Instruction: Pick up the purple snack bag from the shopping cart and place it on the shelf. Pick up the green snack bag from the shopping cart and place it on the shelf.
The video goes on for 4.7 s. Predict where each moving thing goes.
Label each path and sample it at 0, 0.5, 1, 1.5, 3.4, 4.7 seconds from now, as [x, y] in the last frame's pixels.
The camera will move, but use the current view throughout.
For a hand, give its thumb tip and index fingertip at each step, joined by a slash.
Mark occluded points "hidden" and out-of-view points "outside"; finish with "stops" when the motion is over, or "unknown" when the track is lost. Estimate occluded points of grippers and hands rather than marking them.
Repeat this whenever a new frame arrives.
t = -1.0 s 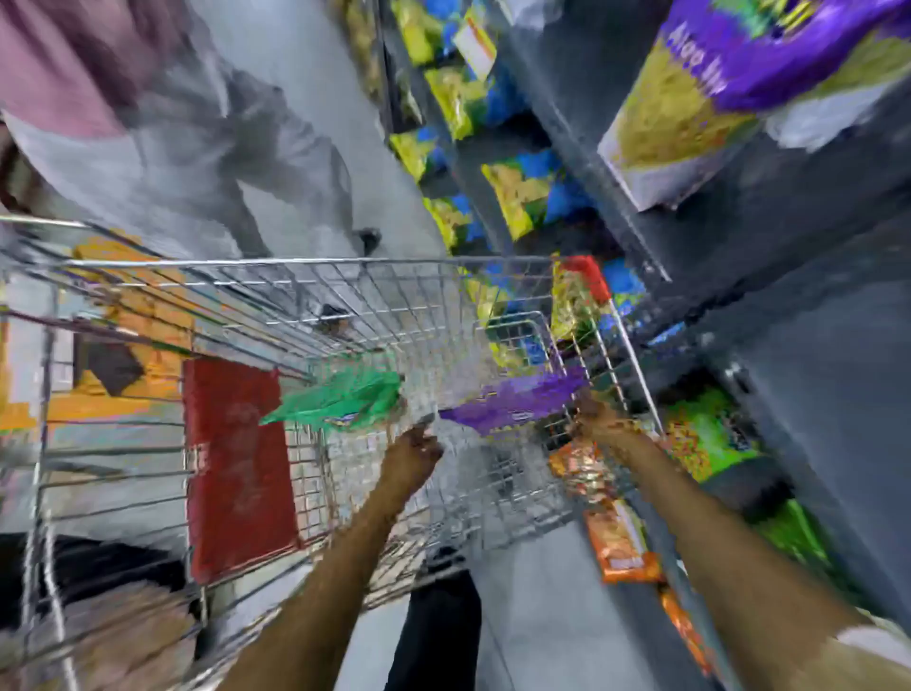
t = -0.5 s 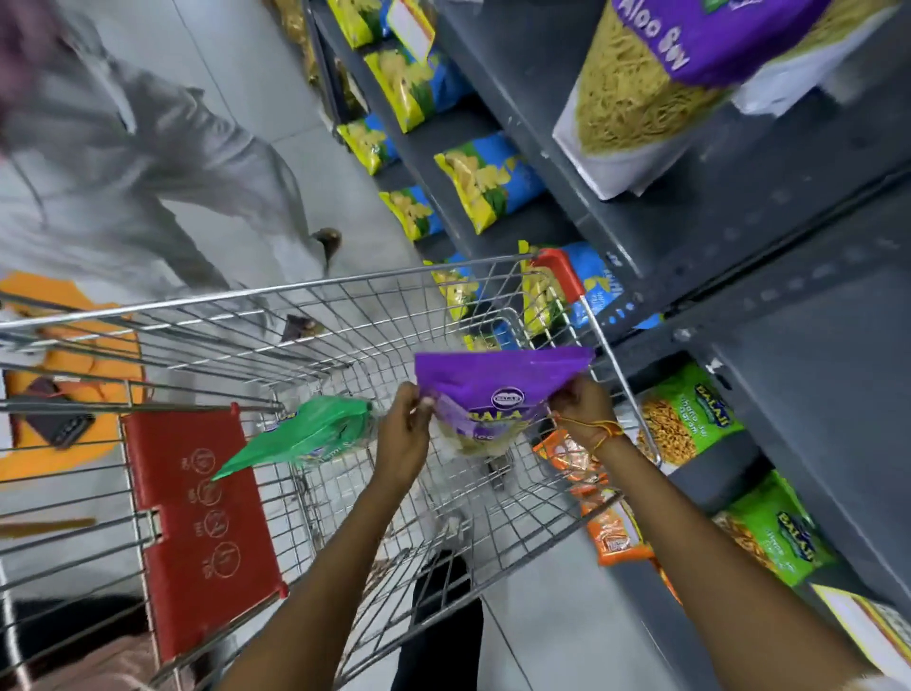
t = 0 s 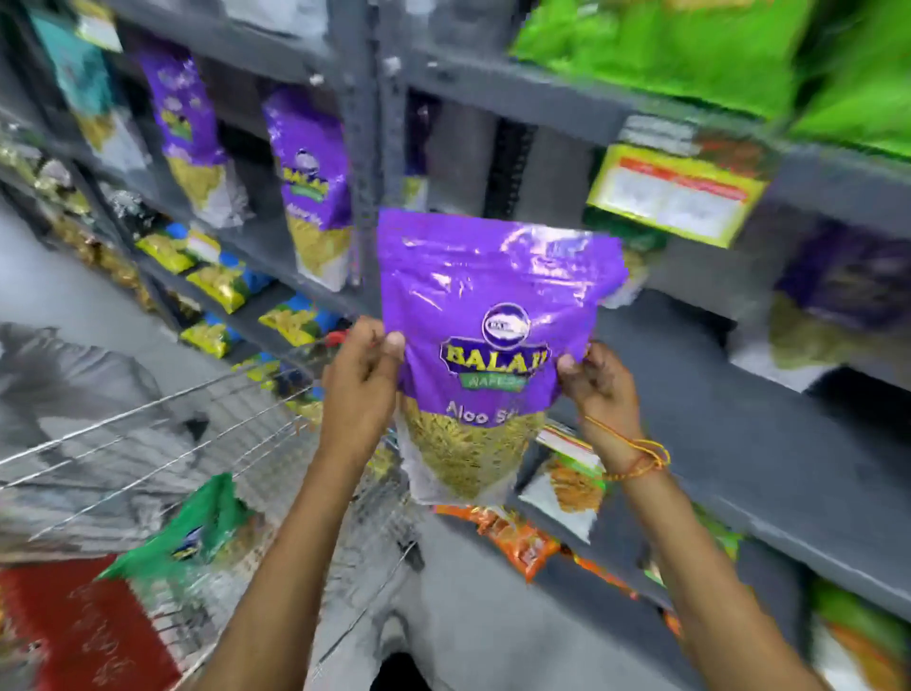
purple Balaji Aloo Sev bag: [481, 363] outside outside [907, 394] hidden [905, 379]
green Balaji Ratlami Sev bag: [192, 539] [192, 539] [192, 539] hidden [176, 522] [829, 602]
left hand: [401, 334]/[399, 351] [781, 478]/[737, 494] [829, 457]/[773, 470] [821, 328]/[810, 346] [151, 574]/[141, 577] [741, 408]/[653, 439]
right hand: [558, 360]/[547, 350] outside outside outside [236, 489]/[235, 480] outside

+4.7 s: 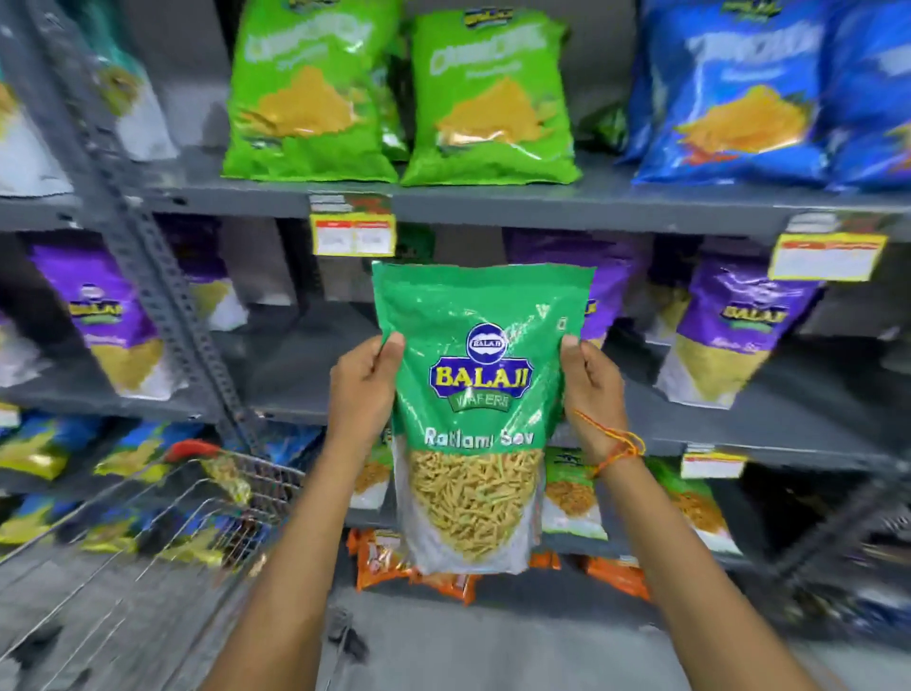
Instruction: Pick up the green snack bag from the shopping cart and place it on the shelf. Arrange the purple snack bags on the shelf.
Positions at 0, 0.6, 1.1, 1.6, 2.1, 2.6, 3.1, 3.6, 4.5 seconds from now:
purple Balaji Aloo Sev bag: [591, 285] [591, 285] [591, 285] [591, 285] [591, 285] [544, 314] [537, 314] [548, 314] [552, 319]
green Balaji Ratlami Sev bag: [477, 416] [488, 412] [384, 310] [374, 309] [378, 319] [375, 320] [373, 318] [384, 316] [384, 316]
left hand: [401, 333]/[386, 379] [424, 355]/[411, 387] [344, 277]/[349, 288] [330, 286]/[335, 285] [358, 336]/[349, 317] [366, 331]/[361, 322] [364, 335]/[360, 323] [515, 371]/[498, 341] [552, 346]/[515, 327]
right hand: [565, 336]/[558, 368] [561, 350]/[553, 386] [440, 271]/[435, 291] [425, 285]/[422, 295] [555, 382]/[572, 380] [545, 360]/[575, 344] [539, 345]/[573, 341] [677, 401]/[693, 399] [716, 365]/[732, 359]

